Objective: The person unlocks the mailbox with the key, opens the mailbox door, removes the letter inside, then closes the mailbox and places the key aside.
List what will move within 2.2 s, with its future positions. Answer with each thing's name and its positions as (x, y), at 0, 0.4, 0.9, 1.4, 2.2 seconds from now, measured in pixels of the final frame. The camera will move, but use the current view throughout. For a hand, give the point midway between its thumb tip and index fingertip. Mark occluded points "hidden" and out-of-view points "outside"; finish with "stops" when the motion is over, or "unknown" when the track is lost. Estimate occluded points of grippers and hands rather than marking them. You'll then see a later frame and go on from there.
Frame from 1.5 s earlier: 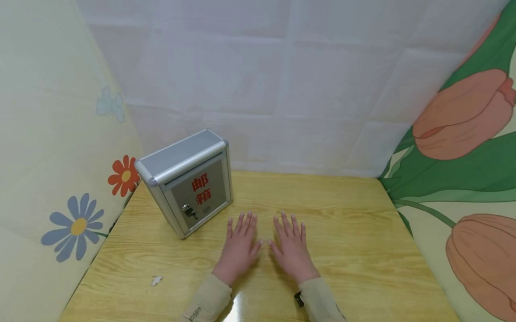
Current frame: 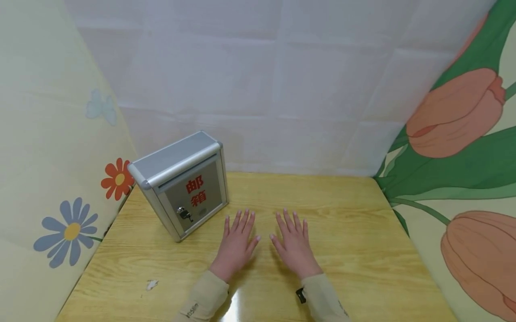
right hand: (276, 227) (275, 225) (266, 215) (248, 192) (228, 165)

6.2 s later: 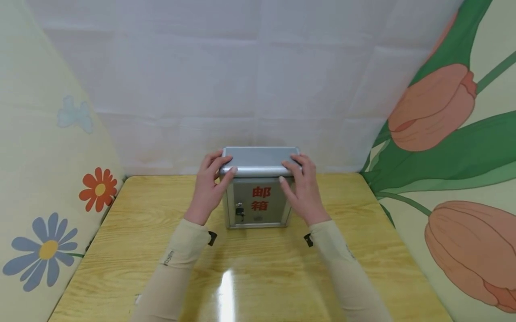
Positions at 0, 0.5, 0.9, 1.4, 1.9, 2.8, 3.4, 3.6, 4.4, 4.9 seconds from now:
right hand: (284, 170) (284, 170) (284, 170) (284, 175) (255, 206) (241, 218) stops

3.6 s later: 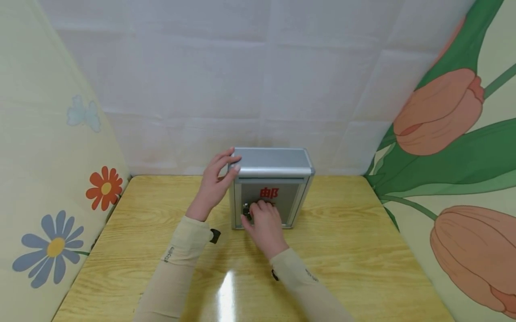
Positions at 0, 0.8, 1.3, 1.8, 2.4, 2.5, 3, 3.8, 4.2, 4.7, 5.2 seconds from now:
silver metal mailbox: (270, 185) (270, 185) (270, 185) (270, 185) (270, 185) (270, 185) (270, 185) (271, 174) stops
right hand: (248, 219) (248, 220) (248, 219) (248, 217) (250, 222) (250, 223) (251, 219) (241, 193) (244, 201) (258, 220) (275, 233)

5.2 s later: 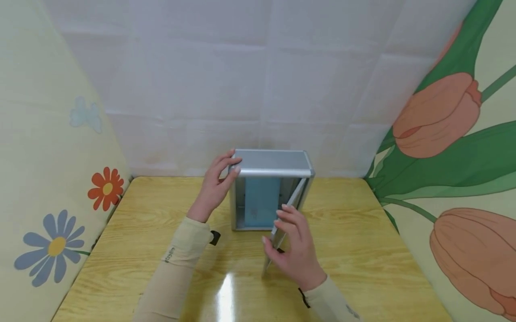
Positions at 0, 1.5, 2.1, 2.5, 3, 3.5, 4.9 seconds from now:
right hand: (273, 233) (348, 233) (363, 223) (365, 222) (362, 221) (343, 221) (272, 216)

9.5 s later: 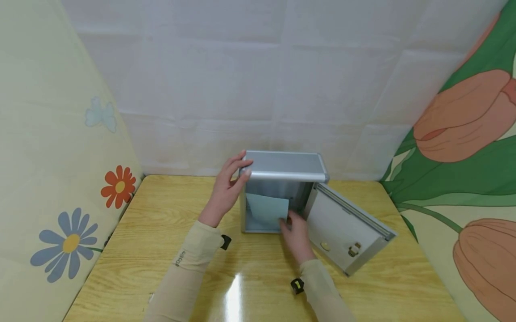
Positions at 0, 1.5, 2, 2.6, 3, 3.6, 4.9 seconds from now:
light blue envelope: (268, 210) (275, 240) (272, 253) (274, 261) (274, 265) (272, 269) (271, 262)
right hand: (282, 220) (297, 247) (292, 258) (288, 268) (285, 275) (283, 282) (282, 272)

